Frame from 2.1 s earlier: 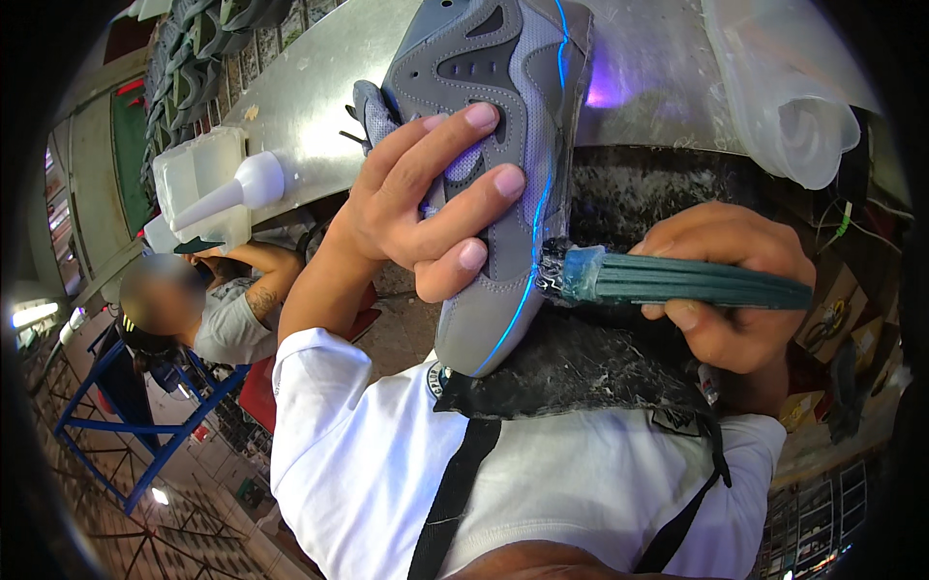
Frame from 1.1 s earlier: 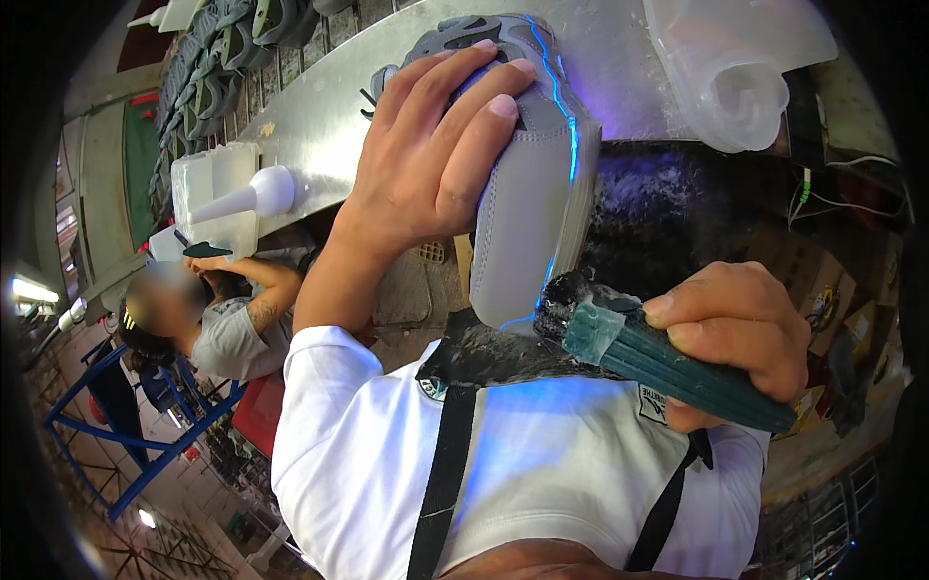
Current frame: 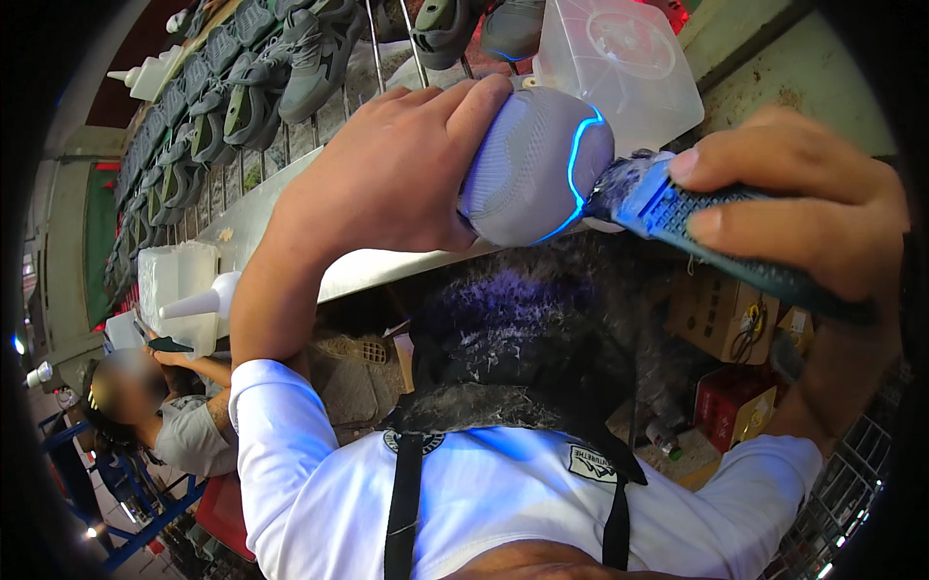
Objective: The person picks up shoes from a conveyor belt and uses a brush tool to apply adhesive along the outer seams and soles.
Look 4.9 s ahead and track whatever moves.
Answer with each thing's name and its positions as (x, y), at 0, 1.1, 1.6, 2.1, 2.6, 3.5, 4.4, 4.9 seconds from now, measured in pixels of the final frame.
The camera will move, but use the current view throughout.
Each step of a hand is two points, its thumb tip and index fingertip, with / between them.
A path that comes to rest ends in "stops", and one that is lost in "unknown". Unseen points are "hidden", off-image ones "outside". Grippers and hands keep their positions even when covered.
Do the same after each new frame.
teal-handled glue brush: (726, 236) (596, 148) (555, 177) (542, 193) (544, 169) (678, 197) (584, 169) (625, 210)
gray sneaker upper: (530, 162) (457, 119) (427, 149) (429, 151) (417, 143) (325, 171) (448, 249) (451, 254)
left hand: (467, 211)/(508, 80) (413, 226)/(449, 123) (425, 192)/(419, 42) (428, 169)/(413, 53) (448, 177)/(406, 49) (369, 255)/(336, 189) (405, 268)/(412, 145) (410, 280)/(424, 143)
right hand: (741, 279)/(724, 204) (635, 169)/(595, 126) (578, 201)/(547, 169) (553, 206)/(528, 179) (530, 187)/(528, 146) (685, 195)/(682, 180) (634, 197)/(599, 175) (643, 265)/(629, 206)

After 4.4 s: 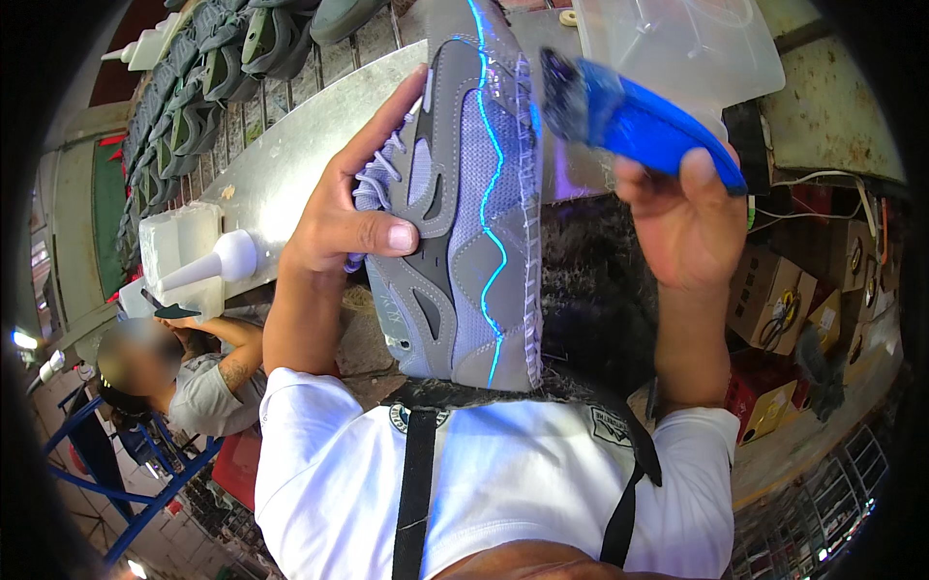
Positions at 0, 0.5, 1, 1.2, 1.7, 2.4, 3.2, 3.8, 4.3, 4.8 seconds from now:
teal-handled glue brush: (642, 123) (699, 187) (649, 284) (655, 275) (640, 319) (681, 279) (779, 264) (778, 196) (757, 209) (732, 207)
gray sneaker upper: (464, 210) (468, 217) (465, 209) (457, 211) (463, 200) (464, 206) (458, 172) (428, 179) (427, 211) (450, 217)
left hand: (409, 237)/(422, 83) (414, 255)/(436, 81) (417, 252)/(428, 80) (412, 241)/(427, 78) (414, 219)/(422, 67) (402, 177)/(416, 70) (362, 145)/(417, 123) (382, 226)/(463, 238) (433, 261)/(509, 288) (462, 260)/(531, 293)
right hand: (704, 168)/(659, 132) (714, 264)/(703, 181) (646, 318)/(658, 244) (656, 310)/(658, 238) (642, 342)/(650, 281) (684, 334)/(672, 253) (726, 251)/(669, 153) (639, 176)/(571, 104) (728, 229)/(690, 175) (756, 229)/(734, 215)

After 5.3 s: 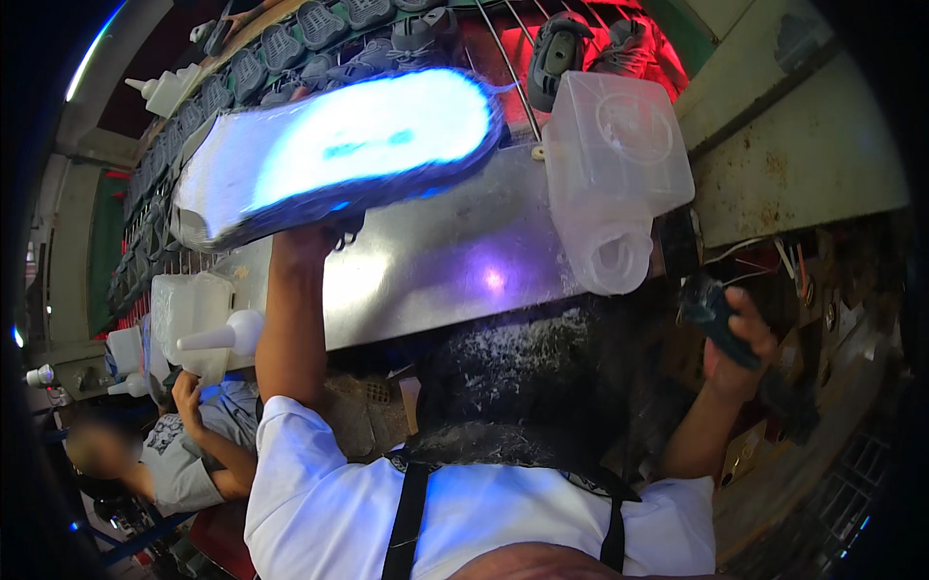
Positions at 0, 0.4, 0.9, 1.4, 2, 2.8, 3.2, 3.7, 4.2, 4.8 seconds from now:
teal-handled glue brush: (717, 322) (695, 347) (689, 354) (681, 343) (683, 341) (697, 288) (689, 299) (687, 295) (658, 256) (636, 259)
gray sneaker upper: (337, 157) (486, 48) (504, 53) (508, 66) (512, 67) (523, 60) (523, 60) (523, 60) (523, 60) hidden
gray sneaker upper: (320, 182) (320, 182) (320, 182) (320, 182) (320, 182) (320, 182) (316, 90) (268, 125) (323, 221) (306, 245)
left hand: (355, 186)/(359, 152) (456, 25)/outside (510, 23)/(534, 23) (518, 42)/(525, 41) (528, 45)/(536, 45) (347, 20)/(339, 13) (335, 89)/(320, 65) (285, 104)/(253, 76) (343, 267)/(269, 195) (375, 309)/(324, 228)
right hand: (741, 343)/(731, 325) (708, 353)/(706, 347) (690, 375)/(694, 360) (683, 366)/(689, 351) (699, 361)/(693, 329) (728, 311)/(713, 276) (725, 319)/(712, 284) (718, 311)/(702, 275) (663, 252)/(661, 237) (636, 253)/(638, 240)

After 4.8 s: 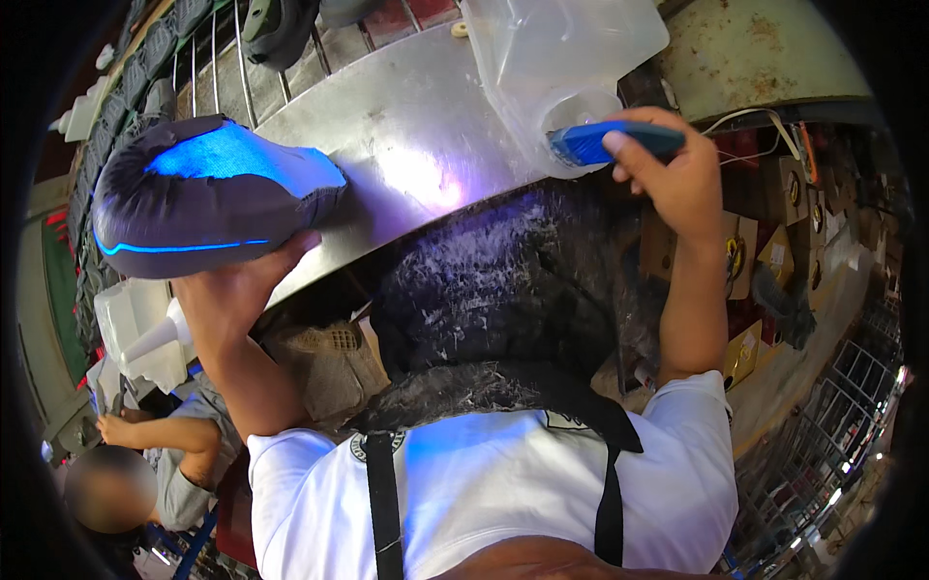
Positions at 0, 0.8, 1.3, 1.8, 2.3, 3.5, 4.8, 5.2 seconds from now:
teal-handled glue brush: (615, 141) (553, 249) (457, 326) (458, 268) (458, 207) (469, 281) (526, 390) (545, 425)
gray sneaker upper: (218, 196) (351, 276) (356, 285) (354, 285) (355, 281) (361, 273) (381, 271) (395, 241)
left hand: (300, 247)/(221, 169) (276, 309)/(275, 238) (363, 279)/(305, 302) (365, 291)/(308, 309) (367, 292)/(316, 323) (364, 296)/(340, 318) (354, 246)/(342, 238) (361, 222)/(348, 175)
right hand: (616, 131)/(616, 118) (585, 210)/(557, 210) (482, 314)/(449, 285) (457, 283)/(444, 249) (446, 224)/(447, 200) (472, 298)/(464, 269) (541, 420)/(526, 354) (560, 489)/(569, 389)

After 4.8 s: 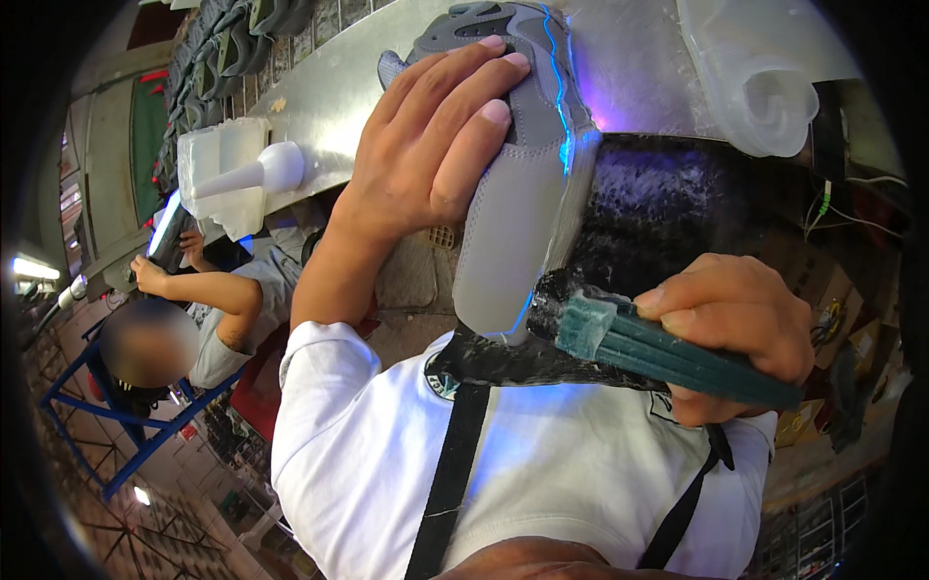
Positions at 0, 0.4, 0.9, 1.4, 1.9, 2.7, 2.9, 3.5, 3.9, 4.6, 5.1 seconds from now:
teal-handled glue brush: (660, 352) (683, 405) (897, 304) hidden hidden (690, 59) (669, 68) (652, 83) (666, 16) (803, 125) (773, 175)
gray sneaker upper: (515, 167) (548, 134) (643, 61) outside outside outside outside (483, 14) (467, 15) (350, 94) (509, 82)
left hand: (500, 124)/(493, 104) (517, 99)/(523, 33) (560, 88)/outside (500, 102)/outside (465, 104)/outside (487, 54)/outside (532, 25)/outside (493, 53)/outside (483, 65)/outside (419, 172)/(379, 113) (446, 106)/outside
right hand: (660, 394)/(677, 309) (659, 491)/(726, 371) unknown

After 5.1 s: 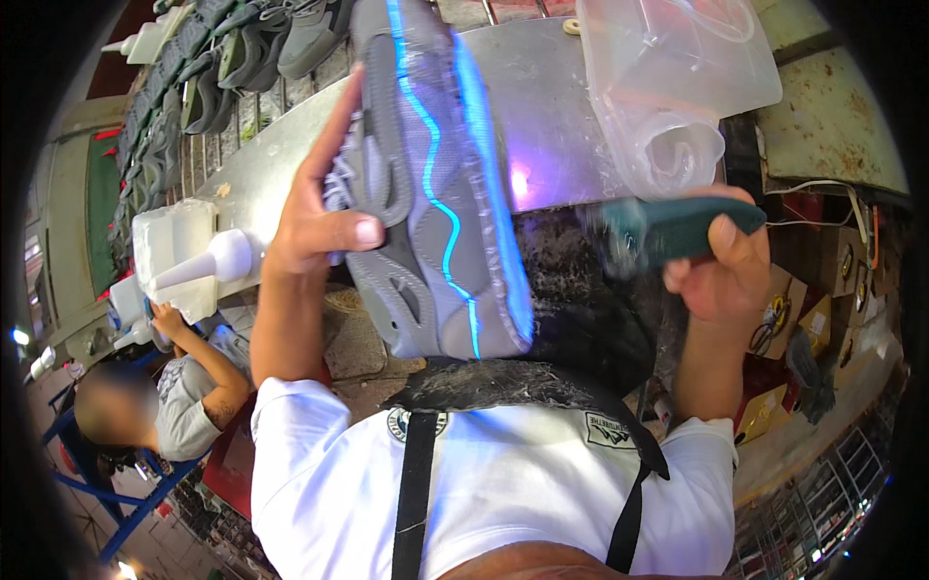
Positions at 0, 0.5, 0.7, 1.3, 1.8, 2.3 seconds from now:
teal-handled glue brush: (675, 232) (659, 312) (666, 175) (651, 258) (643, 306) (661, 282)
gray sneaker upper: (428, 188) (451, 205) (451, 213) stops
left hand: (375, 229)/(367, 85) (403, 245)/(412, 83) (409, 257)/(413, 82) (408, 247)/(414, 85) (408, 227)/(413, 77) (396, 210)/(411, 81)
right hand: (718, 216)/(683, 191) (677, 325)/(658, 238) (673, 234)/(667, 155) (652, 290)/(656, 229) (643, 342)/(643, 276) (668, 321)/(661, 259)

